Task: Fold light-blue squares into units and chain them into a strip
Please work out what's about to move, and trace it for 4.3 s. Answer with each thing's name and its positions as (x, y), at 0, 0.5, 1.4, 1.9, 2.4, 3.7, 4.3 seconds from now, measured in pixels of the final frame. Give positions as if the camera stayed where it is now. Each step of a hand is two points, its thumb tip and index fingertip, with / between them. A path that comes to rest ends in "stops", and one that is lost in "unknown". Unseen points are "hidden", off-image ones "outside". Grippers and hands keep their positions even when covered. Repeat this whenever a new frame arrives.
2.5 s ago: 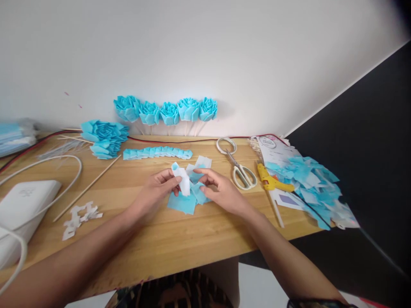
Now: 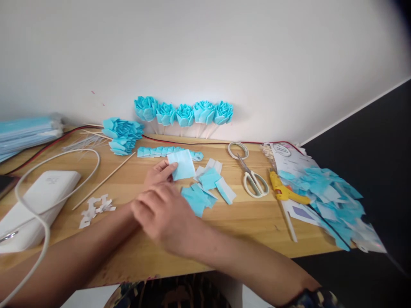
light-blue fabric square: (182, 164) (179, 163) (182, 167) (184, 169) (184, 170) (191, 173) (190, 176)
white-handled scissors: (251, 178) (251, 178) (251, 176) (254, 192) stops
right hand: (139, 216)/(132, 209) (135, 223)/(131, 215) (255, 185)/(254, 174) (254, 177)/(253, 168) (240, 156)/(239, 158) (196, 165)/(205, 174) (198, 168)/(201, 177)

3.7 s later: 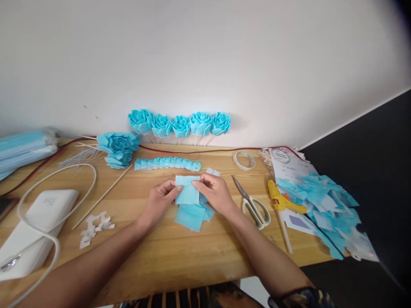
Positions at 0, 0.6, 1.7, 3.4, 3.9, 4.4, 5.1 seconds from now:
left hand: (183, 187)/(182, 191) (184, 189)/(183, 191) (183, 188)/(184, 182) unknown
right hand: (192, 183)/(202, 191) (194, 186)/(197, 193) (198, 192)/(189, 195) (195, 190)/(192, 197) (196, 190)/(193, 194) (197, 191)/(194, 196) (199, 186)/(190, 186)

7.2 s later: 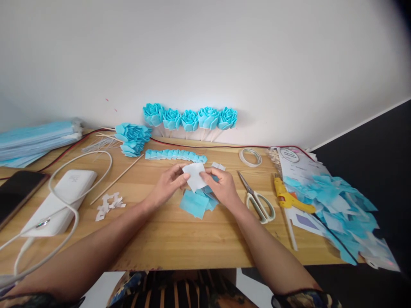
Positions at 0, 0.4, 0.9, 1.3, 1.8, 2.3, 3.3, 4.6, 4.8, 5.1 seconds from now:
light-blue fabric square: (195, 176) (192, 179) (197, 184) (197, 184) (194, 177) (196, 178) (195, 193) (181, 193) stops
left hand: (190, 174)/(192, 173) (189, 173)/(184, 182) (194, 178)/(187, 188) (196, 182)/(189, 189) (191, 176)/(186, 184) (193, 178)/(189, 184) (194, 180)/(192, 181) (171, 178)/(164, 182) (174, 171)/(173, 162) (200, 183)/(203, 179)
right hand: (202, 173)/(201, 178) (201, 174)/(199, 180) (203, 173)/(203, 181) (202, 174)/(202, 181) (204, 175)/(197, 173) (204, 172)/(203, 175) (200, 177)/(198, 175) (228, 180)/(227, 182) (227, 188)/(227, 187) (229, 185)/(230, 184)

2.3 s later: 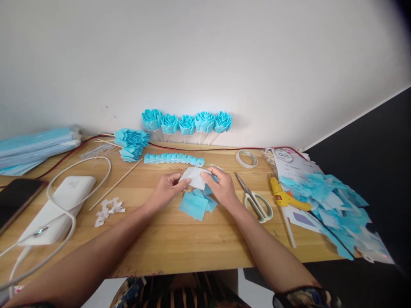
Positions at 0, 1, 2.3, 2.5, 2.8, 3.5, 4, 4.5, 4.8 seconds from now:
light-blue fabric square: (195, 178) (194, 192) (181, 193) (180, 194) (180, 194) (180, 194) (180, 194) hidden hidden
light-blue fabric square: hidden hidden (225, 195) (226, 197) (222, 192) (202, 176) (190, 176) (173, 184) (173, 184)
left hand: (192, 179)/(188, 186) (193, 182)/(191, 183) (171, 180)/(163, 185) (173, 174)/(172, 165) (199, 184)/(202, 181) (206, 178)/(203, 160) (185, 174)/(184, 158) (167, 173)/(170, 161) (174, 177)/(179, 169)
right hand: (203, 174)/(201, 177) (198, 178)/(196, 177) (226, 181)/(225, 183) (226, 189)/(226, 188) (227, 186)/(228, 185) (208, 177)/(205, 162) (210, 172)/(207, 158) (200, 187)/(202, 190) (192, 203)/(194, 197)

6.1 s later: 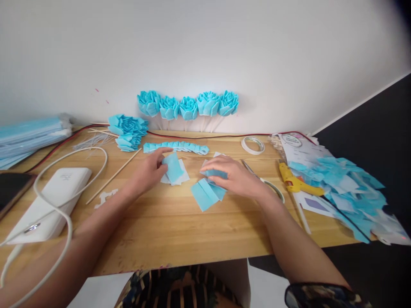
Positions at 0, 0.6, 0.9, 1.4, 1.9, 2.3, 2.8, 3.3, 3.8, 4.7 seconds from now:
light-blue fabric square: (204, 195) (198, 191) (195, 171) (195, 178) (186, 172) (178, 176) (178, 182) hidden hidden hidden
light-blue fabric square: (219, 192) (219, 192) (219, 192) (219, 192) (219, 192) (212, 191) (195, 177) (192, 178) (187, 178) (184, 188)
left hand: (164, 165)/(173, 150) (181, 168)/(190, 162) (188, 171)/(193, 171) (190, 177)/(188, 181) (182, 168)/(179, 170) (172, 171)/(177, 161) (183, 166)/(189, 164) (192, 180)/(187, 186) (185, 173)/(178, 181) (180, 174)/(185, 166)
right hand: (211, 176)/(200, 173) (206, 183)/(201, 186) (202, 172)/(202, 174) (199, 175)/(202, 179) (209, 171)/(210, 175) (215, 188)/(218, 190) (204, 176)/(207, 179) (197, 179)/(191, 161) (214, 164)/(208, 147) (218, 174)/(219, 174)

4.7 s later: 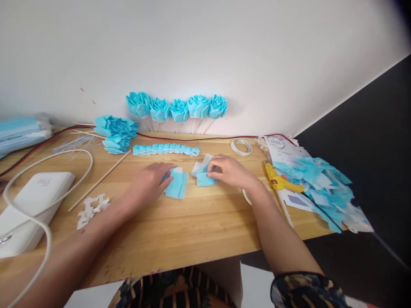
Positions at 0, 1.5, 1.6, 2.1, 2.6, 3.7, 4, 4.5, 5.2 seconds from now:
light-blue fabric square: (205, 178) (186, 169) (186, 169) (185, 174) (185, 171) (185, 173) (186, 176) (186, 181) (177, 169)
left hand: (171, 176)/(176, 167) (181, 170)/(179, 167) (181, 172)/(179, 164) (176, 171)/(173, 152) (176, 170)/(173, 166) (177, 172)/(179, 172) (179, 171)/(178, 174) (183, 178)/(184, 181) (175, 167)/(174, 173)
right hand: (209, 174)/(210, 175) (194, 170)/(198, 176) (193, 170)/(198, 175) (195, 170)/(198, 167) (196, 169)/(193, 170) (193, 169)/(190, 170) (193, 170)/(192, 172) (195, 172)/(193, 175) (210, 167)/(211, 166)

